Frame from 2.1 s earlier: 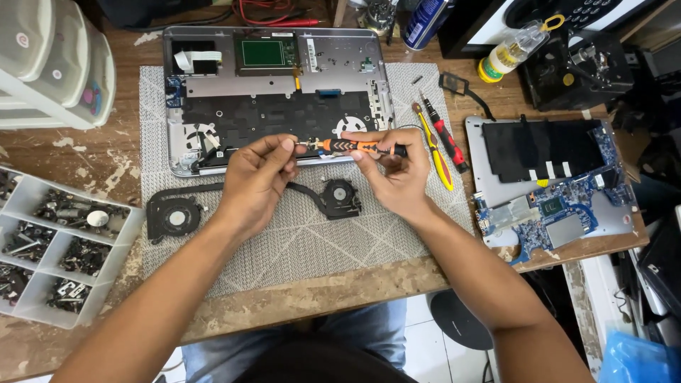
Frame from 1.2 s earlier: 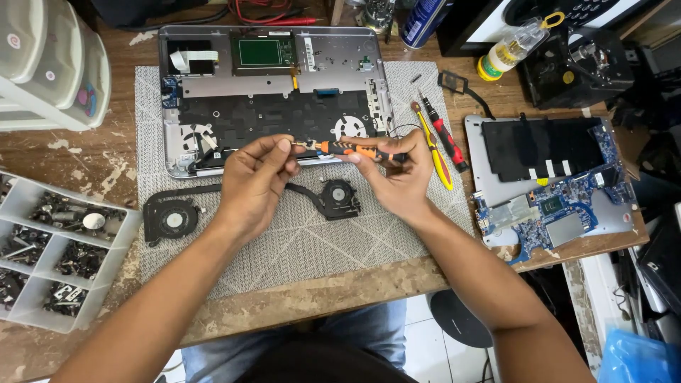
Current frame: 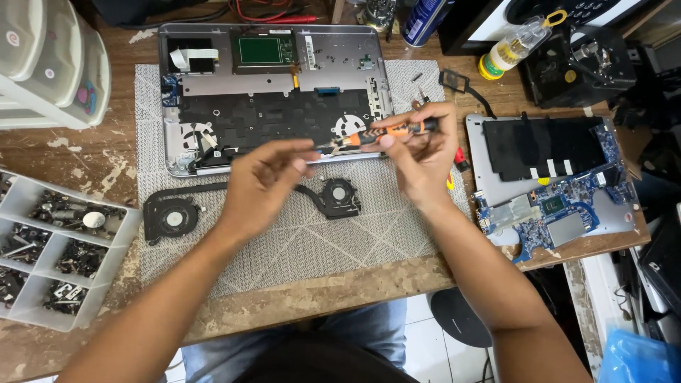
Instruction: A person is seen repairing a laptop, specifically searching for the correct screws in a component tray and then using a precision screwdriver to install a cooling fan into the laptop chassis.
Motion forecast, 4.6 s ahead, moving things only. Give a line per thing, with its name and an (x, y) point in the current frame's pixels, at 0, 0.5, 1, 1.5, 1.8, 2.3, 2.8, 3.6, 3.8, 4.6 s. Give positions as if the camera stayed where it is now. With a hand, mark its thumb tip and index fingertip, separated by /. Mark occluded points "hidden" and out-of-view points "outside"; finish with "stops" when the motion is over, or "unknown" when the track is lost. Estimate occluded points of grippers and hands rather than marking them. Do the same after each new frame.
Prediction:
orange and black precision screwdriver: (378, 135) (365, 150) (347, 157) (346, 157) (345, 156) (344, 158) (343, 159) (339, 164) stops
left hand: (302, 164)/(312, 143) (329, 218)/(324, 189) (331, 222)/(316, 187) (330, 217)/(315, 188) (324, 209)/(316, 188) stops
right hand: (385, 136)/(416, 116) (361, 155)/(396, 120) (348, 164)/(364, 131) (352, 164)/(366, 136) (350, 164)/(366, 136) (351, 165)/(366, 138) (346, 164)/(361, 136) (335, 173)/(348, 148) (329, 180)/(342, 150) (333, 181)/(350, 154)

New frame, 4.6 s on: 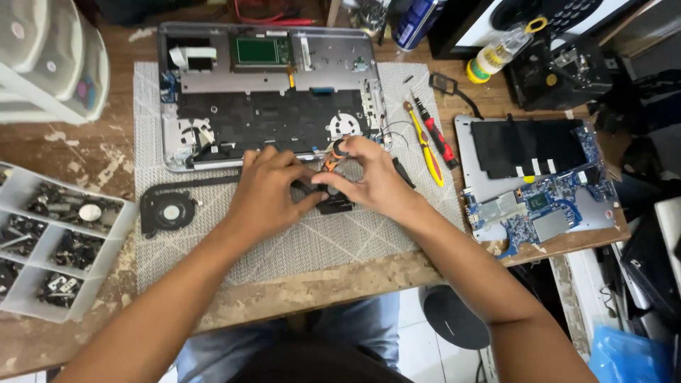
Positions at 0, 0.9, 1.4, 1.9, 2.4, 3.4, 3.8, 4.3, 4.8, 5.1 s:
orange and black precision screwdriver: (333, 157) (343, 149) (360, 141) (330, 128) (338, 126) (354, 131) stops
left hand: (318, 200)/(312, 184) (316, 196)/(316, 183) (297, 169)/(299, 165) (268, 151)/(271, 129) (272, 152)/(275, 129) (295, 155)/(300, 150) (297, 154)/(296, 148) (298, 155)/(297, 151) stops
right hand: (329, 175)/(345, 148) (336, 167)/(368, 131) (347, 148)/(398, 106) (342, 138)/(344, 133) (355, 131)/(359, 122) (373, 122)/(382, 107) (372, 123)/(381, 108) stops

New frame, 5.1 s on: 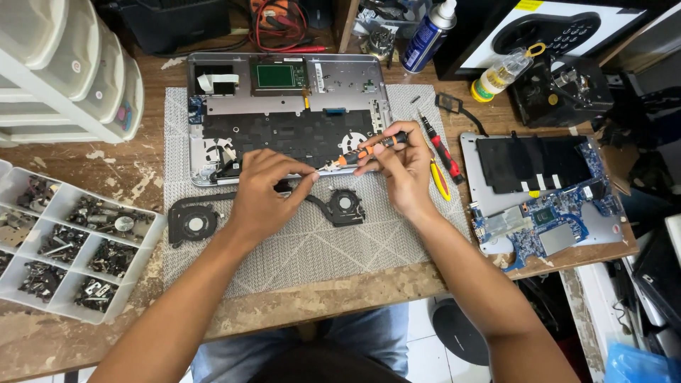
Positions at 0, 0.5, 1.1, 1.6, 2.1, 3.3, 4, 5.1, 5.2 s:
orange and black precision screwdriver: (364, 152) (363, 153) (364, 155) (371, 154) (382, 144) (390, 145) (384, 172) (403, 166) (404, 169)
left hand: (312, 175)/(314, 174) (309, 174)/(312, 173) (310, 177)/(313, 174) (320, 183)/(322, 181) (335, 208)/(328, 166) (350, 239)/(330, 189) (354, 231)/(354, 204) (356, 229)/(360, 208) (356, 229)/(359, 208)
right hand: (381, 147)/(388, 134) (381, 147)/(387, 134) (372, 153)/(387, 137) (362, 164)/(394, 124) (379, 148)/(409, 114) (386, 142)/(417, 104) (374, 183)/(398, 145) (389, 175)/(424, 136) (394, 172)/(428, 135)

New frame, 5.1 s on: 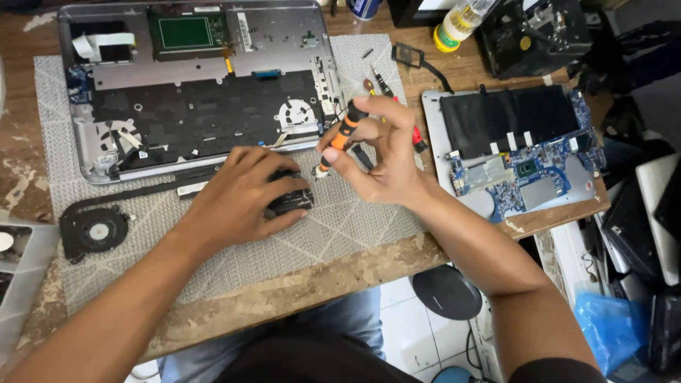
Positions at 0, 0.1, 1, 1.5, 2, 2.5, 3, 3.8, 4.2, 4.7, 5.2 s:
orange and black precision screwdriver: (340, 138) (342, 141) (333, 157) (327, 159) (323, 159) (316, 170) (313, 184) (318, 176) (317, 174) (332, 162) (355, 145)
left hand: (302, 215)/(304, 190) (301, 215)/(304, 190) (301, 216)/(302, 192) (298, 214)/(295, 196) (297, 215)/(294, 194) (296, 214)/(294, 193) (295, 215)/(294, 193) (297, 214)/(299, 201) (296, 214)/(290, 204) (295, 211)/(290, 205) (298, 213)/(293, 198)
right hand: (328, 150)/(361, 97) (332, 146)/(367, 96) (330, 163)/(353, 124) (324, 169)/(345, 129) (318, 172)/(337, 134) (315, 182)/(322, 144) (308, 201)/(320, 184) (309, 197)/(321, 174) (315, 192)/(324, 163) (316, 185)/(355, 141) (344, 159)/(392, 119)

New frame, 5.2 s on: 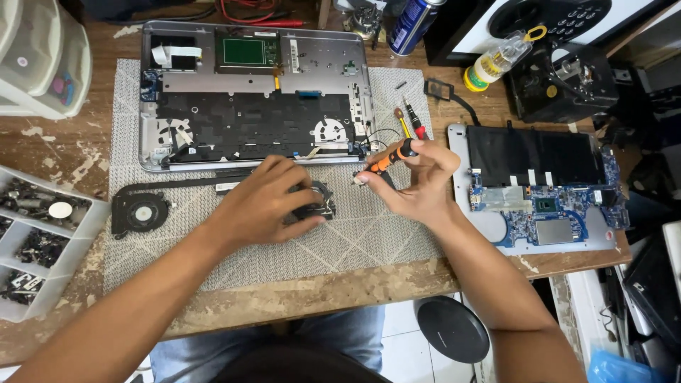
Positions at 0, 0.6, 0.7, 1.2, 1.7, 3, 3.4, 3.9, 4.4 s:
orange and black precision screwdriver: (382, 164) (375, 165) (376, 162) (343, 137) (288, 115) (334, 133) (334, 134) (336, 138) (333, 141)
left hand: (320, 222)/(317, 207) (308, 204)/(306, 196) (298, 197)/(299, 192) (311, 217)/(307, 217) (310, 228)/(306, 229) (280, 169)/(284, 165) stops
right hand: (369, 176)/(419, 145) (374, 174)/(411, 144) (374, 172)/(411, 136) (328, 146)/(370, 112) (283, 122)/(304, 95) (332, 132)/(366, 95) (329, 135)/(366, 96) (325, 143)/(362, 107) (322, 145)/(355, 113)

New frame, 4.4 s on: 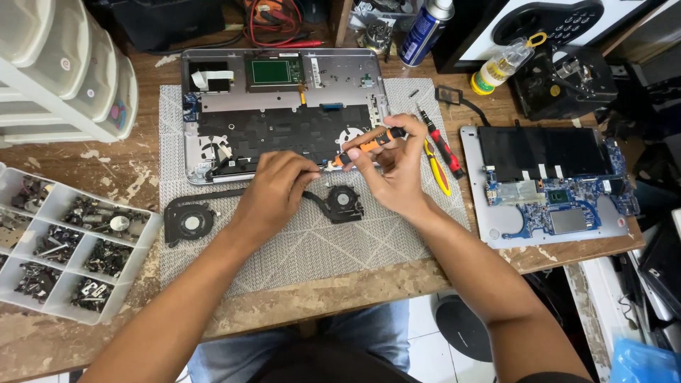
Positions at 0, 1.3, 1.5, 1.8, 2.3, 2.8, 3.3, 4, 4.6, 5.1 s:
orange and black precision screwdriver: (367, 147) (366, 145) (366, 145) (368, 142) (369, 142) (368, 142) (368, 144) (368, 144) (344, 179) (341, 181)
left hand: (314, 176)/(318, 173) (316, 176)/(318, 175) (317, 175)/(319, 174) (316, 175)/(318, 174) (315, 178)/(318, 168) (313, 176)/(319, 171) (312, 175)/(317, 172) (315, 189)/(326, 173) (317, 208)/(320, 200) (317, 208)/(319, 202)
right hand: (356, 151)/(387, 121) (355, 152)/(387, 121) (358, 150)/(390, 119) (358, 147)/(391, 115) (361, 143)/(395, 112) (360, 146)/(394, 113) (358, 149)/(391, 116) (354, 151)/(394, 109) (337, 193)/(351, 160) (336, 196)/(348, 163)

